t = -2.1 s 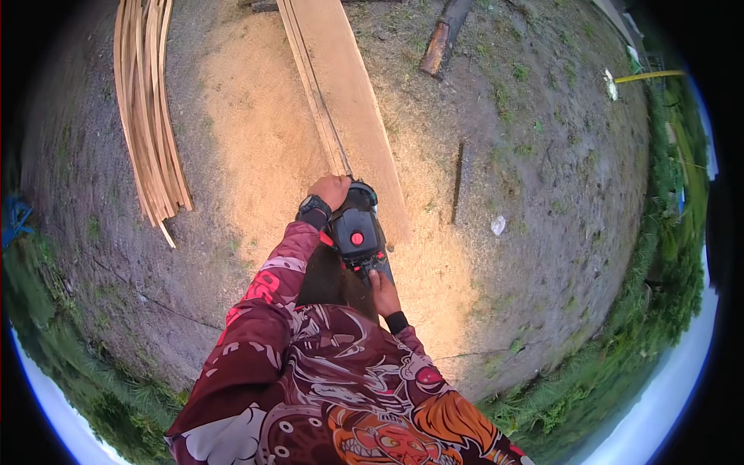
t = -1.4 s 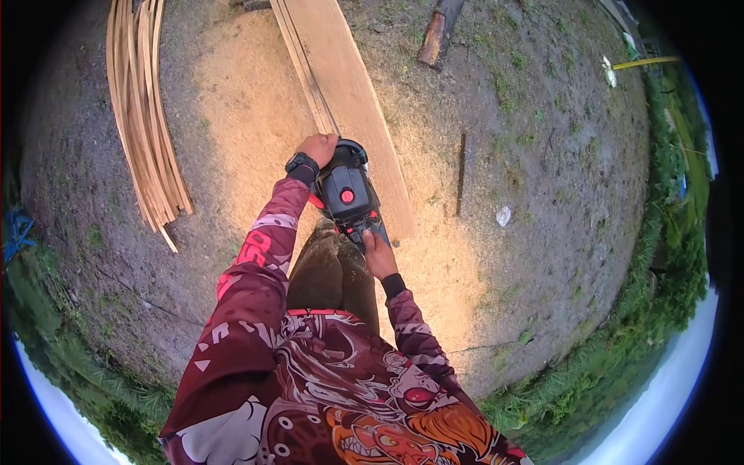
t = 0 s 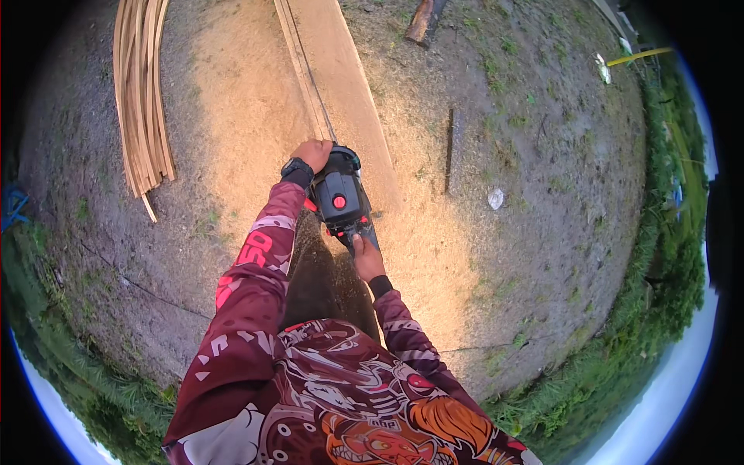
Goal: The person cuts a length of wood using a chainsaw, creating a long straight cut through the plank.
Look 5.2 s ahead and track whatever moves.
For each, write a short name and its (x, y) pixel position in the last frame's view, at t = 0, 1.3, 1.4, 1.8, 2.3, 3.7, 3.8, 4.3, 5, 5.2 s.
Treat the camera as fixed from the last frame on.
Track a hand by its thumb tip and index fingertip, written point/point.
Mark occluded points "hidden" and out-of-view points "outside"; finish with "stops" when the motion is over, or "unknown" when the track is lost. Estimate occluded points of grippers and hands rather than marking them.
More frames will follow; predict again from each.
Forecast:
black and red chainsaw: (338, 188) (344, 187) (344, 187) (349, 185) (346, 201) (340, 197) (345, 199) (349, 215) (339, 193) (345, 196)
left hand: (327, 147)/(323, 148) (333, 146)/(328, 148) (334, 146)/(329, 148) (333, 146)/(330, 149) (336, 163)/(332, 164) (330, 157)/(326, 162) (333, 159)/(328, 165) (336, 178)/(332, 179) (324, 154)/(319, 161) (332, 159)/(325, 165)
right hand: (358, 236)/(358, 238) (364, 235)/(364, 237) (364, 235)/(365, 237) (367, 234)/(368, 237) (369, 247)/(369, 249) (365, 245)/(365, 247) (367, 246)/(368, 249) (373, 258)/(376, 260) (365, 236)/(368, 240) (369, 243)/(372, 246)

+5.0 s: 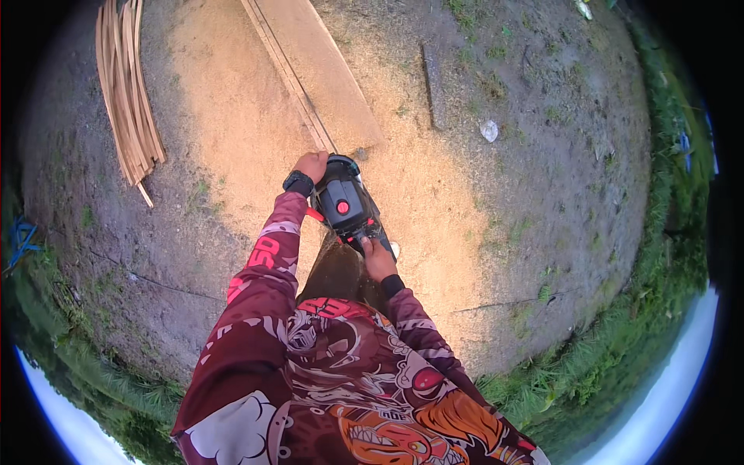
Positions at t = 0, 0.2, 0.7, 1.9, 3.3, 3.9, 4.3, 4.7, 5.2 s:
black and red chainsaw: (339, 193) (345, 197) (349, 201) (348, 210) (354, 177) (357, 43) (334, 9) (325, 1) (391, 1)
left hand: (324, 155)/(319, 161) (332, 159)/(325, 165) (333, 163)/(330, 167) (333, 175)/(329, 176) (309, 158)/(314, 173) (292, 82)/(321, 85) (297, 59)/(322, 50) (326, 55)/(344, 39) (452, 44)/(448, 25)
right hand: (365, 237)/(368, 241) (369, 243)/(372, 246) (372, 244)/(374, 249) (371, 254)/(375, 261) (419, 206)/(429, 211) (428, 18)/(436, 26) outside outside outside

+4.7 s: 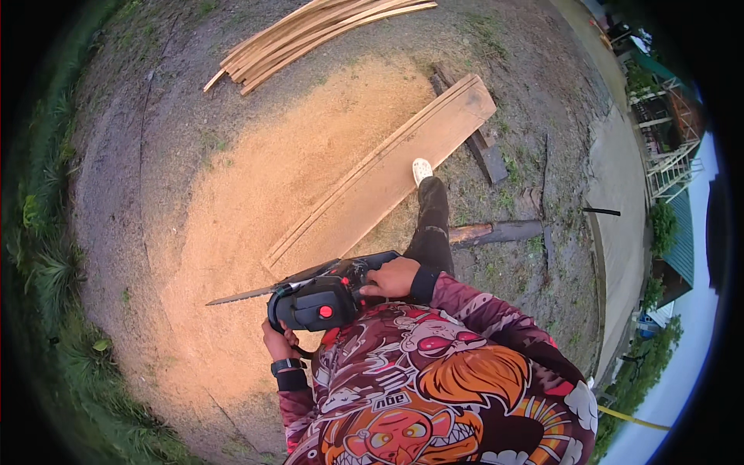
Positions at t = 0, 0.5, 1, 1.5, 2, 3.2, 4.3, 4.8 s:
black and red chainsaw: (313, 301) (326, 351) (327, 384) (304, 384) (230, 359) (138, 302) (152, 372) (159, 386)
left hand: (265, 316)/(282, 326) (312, 391)/(328, 386) (335, 422)/(346, 414) (323, 411)/(326, 401) (240, 394)/(245, 384) (128, 283)/(127, 276) (157, 362)/(156, 359) (167, 382)/(164, 376)
right hand: (364, 290)/(379, 282) (353, 315)/(364, 295) (329, 354)/(333, 333) (285, 356)/(283, 334) (213, 323)/(221, 308) (150, 337)/(164, 339) (144, 394)/(146, 390) (152, 402)/(155, 399)

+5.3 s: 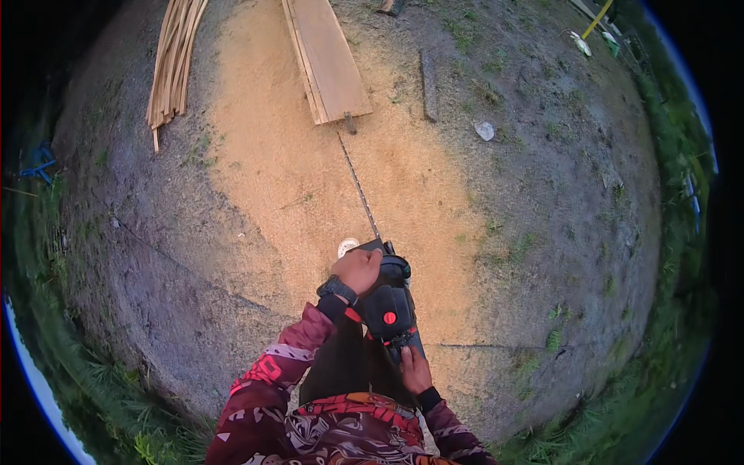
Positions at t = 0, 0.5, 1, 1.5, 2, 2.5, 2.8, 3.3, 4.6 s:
black and red chainsaw: (385, 299) (375, 257) (370, 238) (368, 237) (368, 238) (368, 238) (367, 237) (365, 232) (359, 216)
left hand: (375, 250)/(367, 266) (365, 213)/(358, 229) (359, 197)/(354, 214) (358, 196)/(352, 212) (358, 197)/(352, 213) (358, 198)/(353, 213) (358, 196)/(352, 211) (357, 190)/(350, 205) (352, 174)/(345, 188)
right hand: (404, 349)/(401, 351) (393, 304)/(393, 305) (388, 287)/(387, 288) (385, 284)/(384, 286) (384, 286)/(384, 287) (384, 286)/(383, 287) (384, 284)/(383, 287) (382, 279)/(380, 282) (377, 265)/(376, 269)

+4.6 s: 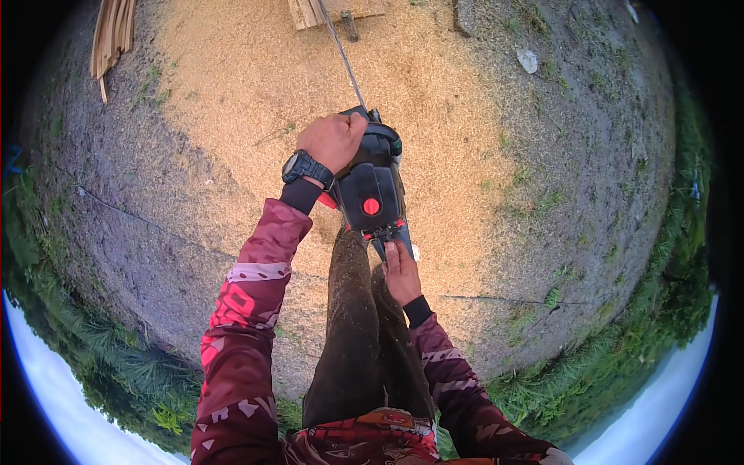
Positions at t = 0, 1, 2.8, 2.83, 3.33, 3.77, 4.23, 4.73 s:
black and red chainsaw: (367, 178) (362, 157) (343, 106) (342, 106) (338, 92) (336, 82) (333, 72) (330, 59)
left hand: (359, 116)/(345, 136) (350, 93)/(337, 112) (332, 42)/(319, 64) (331, 40)/(318, 62) (325, 28)/(314, 50) (325, 20)/(312, 41) (321, 11)/(310, 34) (318, 0)/(306, 22)
right hand: (390, 247)/(387, 247) (388, 228)/(383, 229) (370, 182)/(364, 190) (369, 180)/(364, 189) (368, 166)/(362, 175) (365, 158)/(359, 167) (362, 147)/(357, 156) (358, 132)/(355, 144)

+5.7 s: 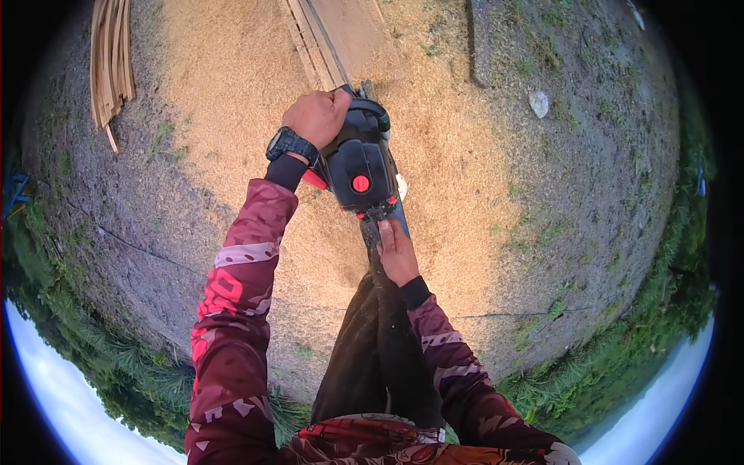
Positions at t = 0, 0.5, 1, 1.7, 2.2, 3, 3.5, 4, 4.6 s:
black and red chainsaw: (357, 155) (352, 139) (345, 125) (339, 110) (333, 95) (321, 65) (317, 54) (314, 47) (306, 30)
left hand: (344, 93)/(330, 111) (336, 74)/(323, 93) (330, 62)/(317, 81) (324, 45)/(312, 66) (318, 32)/(305, 54) (305, 5)/(294, 26) outside/(292, 17) outside/(289, 11) outside
right hand: (385, 224)/(379, 225) (380, 210)/(373, 213) (373, 199)/(368, 203) (371, 183)/(366, 187) (365, 169)/(360, 176) (352, 141)/(347, 151) (348, 127)/(343, 138) (342, 117)/(339, 128) (334, 97)/(333, 109)

